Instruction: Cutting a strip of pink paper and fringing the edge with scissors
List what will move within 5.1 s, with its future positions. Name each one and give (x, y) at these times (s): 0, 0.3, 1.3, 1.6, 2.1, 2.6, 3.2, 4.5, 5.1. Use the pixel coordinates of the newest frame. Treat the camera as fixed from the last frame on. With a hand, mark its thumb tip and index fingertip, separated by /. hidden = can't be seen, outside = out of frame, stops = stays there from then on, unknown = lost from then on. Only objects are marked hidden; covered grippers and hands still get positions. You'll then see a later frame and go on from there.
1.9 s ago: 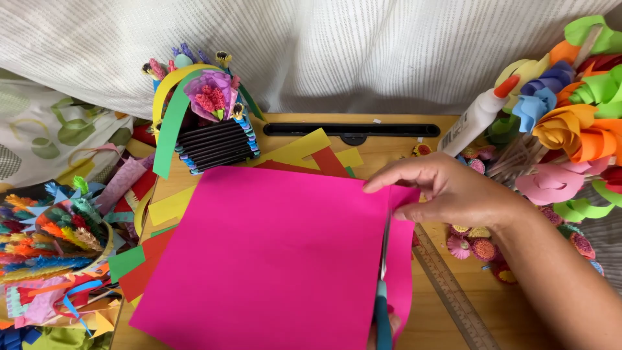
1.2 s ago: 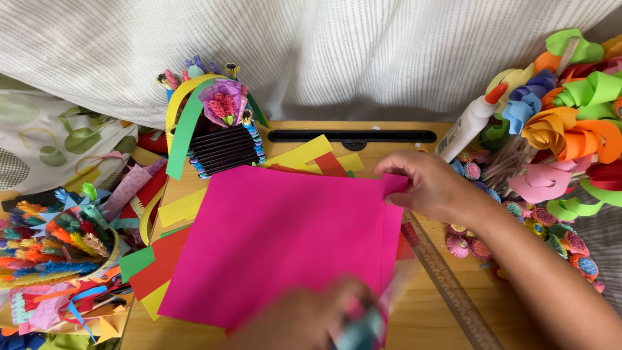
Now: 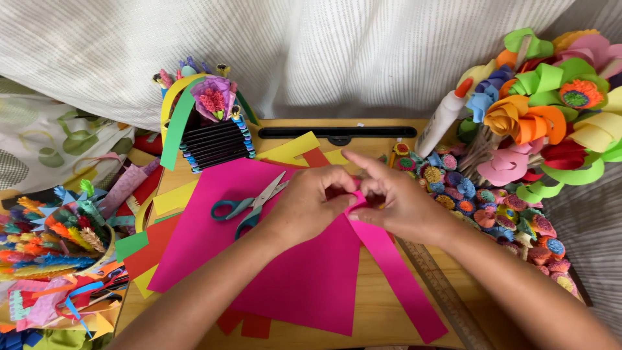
pink paper strip: (392, 262) (376, 263) (372, 223) (369, 221) (364, 219) (363, 218) (361, 222) (354, 221) (355, 221)
left hand: (355, 199)/(354, 195) (330, 202)/(339, 198) (326, 201)/(333, 192) (325, 198)/(326, 198) (324, 197)/(323, 201) (305, 198)/(316, 199) (298, 182)/(309, 175) (306, 197)/(308, 200) (308, 207)/(306, 204)
right hand: (352, 215)/(344, 151) (368, 239)/(357, 203) (373, 221)/(372, 213) (361, 225)/(359, 204) (361, 222)/(358, 208) (362, 223)/(354, 204) (363, 227)/(354, 212) (370, 229)/(354, 215) (369, 231)/(356, 217)

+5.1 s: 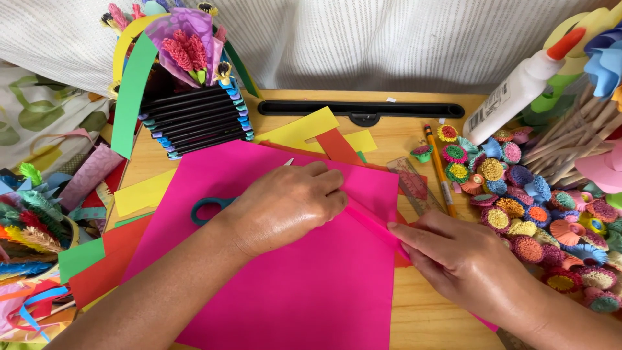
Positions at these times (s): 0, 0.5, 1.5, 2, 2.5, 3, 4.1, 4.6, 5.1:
pink paper strip: (389, 233) (384, 230) (385, 234) (381, 231) (379, 227) stops
left hand: (322, 209)/(320, 205) (324, 200)/(322, 208) (331, 198)/(322, 211) (320, 204)/(321, 208) (320, 205)/(320, 208) (318, 201)/(318, 207) (334, 195)/(338, 193) (333, 191)/(336, 197) (333, 199)/(326, 207)

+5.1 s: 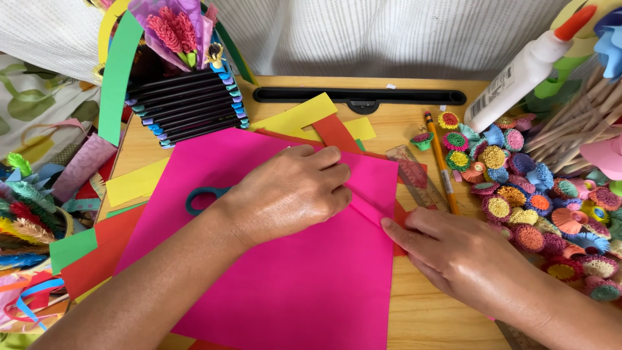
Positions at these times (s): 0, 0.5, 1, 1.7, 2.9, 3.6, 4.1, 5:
pink paper strip: (379, 220) (377, 218) (377, 218) (377, 218) (378, 219) (388, 229) (386, 227) (384, 224)
left hand: (333, 191)/(325, 199) (331, 196)/(327, 203) (331, 197)/(325, 204) (338, 199)/(321, 199) (338, 202)/(322, 204) (340, 233)/(370, 198) (337, 232)/(370, 198) (337, 224)/(365, 192)
right hand: (406, 247)/(387, 226) (405, 247)/(384, 224) (404, 245)/(385, 223) (404, 246)/(386, 225) (406, 248)/(386, 226) (415, 252)/(395, 226) stops

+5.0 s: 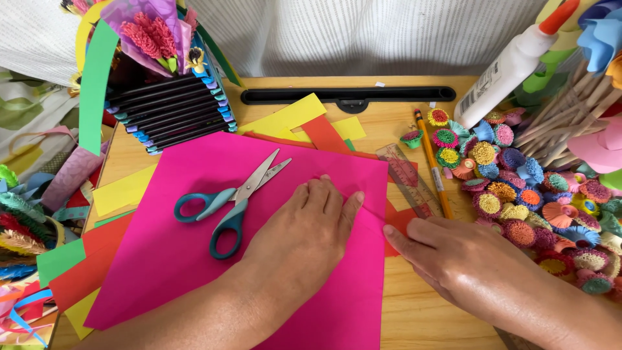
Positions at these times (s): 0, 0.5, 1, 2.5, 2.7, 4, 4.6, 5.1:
left hand: (330, 226)/(358, 193) (327, 242)/(368, 199) (289, 201)/(305, 153) (372, 289)/(378, 207) (372, 289)/(378, 207) (369, 296)/(365, 199) (369, 296)/(370, 201) (369, 293)/(369, 203)
right hand: (411, 256)/(391, 234) (411, 258)/(389, 234) (410, 258)/(392, 238) (427, 268)/(401, 235) (420, 265)/(399, 235) (393, 251)/(385, 227) (402, 259)/(395, 236) (413, 262)/(395, 236)

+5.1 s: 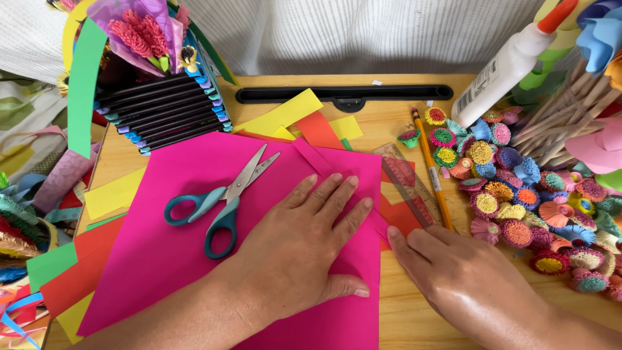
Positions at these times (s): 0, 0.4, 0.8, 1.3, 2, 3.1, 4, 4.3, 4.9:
pink paper strip: (373, 216) (373, 216) (372, 214) (372, 215) (355, 199) (362, 203) (362, 203) (363, 205) (363, 208)
left hand: (371, 291)/(370, 200) (371, 292)/(369, 200) (370, 289)/(376, 206) (370, 290)/(375, 206) (377, 303)/(376, 203) (374, 299)/(386, 212) (374, 299)/(387, 217) stops
right hand: (414, 259)/(396, 234) (409, 261)/(394, 237) (408, 258)/(401, 236) (408, 264)/(399, 243) (390, 246)/(388, 229) (409, 259)/(389, 223) (418, 272)/(387, 231) (423, 276)/(391, 235) (427, 278)/(395, 240)

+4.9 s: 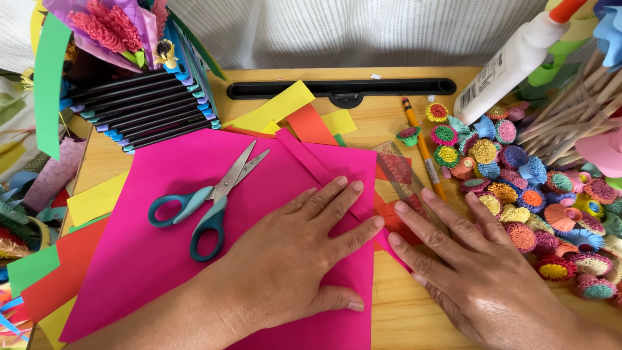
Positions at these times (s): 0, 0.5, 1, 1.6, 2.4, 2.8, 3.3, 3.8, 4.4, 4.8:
pink paper strip: (354, 208) (351, 207) (350, 208) (350, 206) (355, 214) (356, 212) (356, 217) (367, 192) (409, 162) (410, 182)
left hand: (366, 305)/(381, 219) (364, 303)/(379, 217) (364, 303)/(379, 218) (364, 303)/(379, 218) (366, 306)/(382, 223) (313, 176)/(330, 165) (310, 185)/(307, 185) (323, 177)/(321, 181) (371, 108)/(352, 92) (370, 115)/(357, 129)
right hand: (420, 281)/(387, 242) (422, 278)/(387, 241) (422, 278)/(388, 241) (417, 340)/(390, 241) (424, 327)/(407, 268) (417, 296)/(408, 269) (409, 287)/(413, 273) (386, 219)/(368, 189) (403, 178)/(396, 173) (395, 196)/(390, 195)

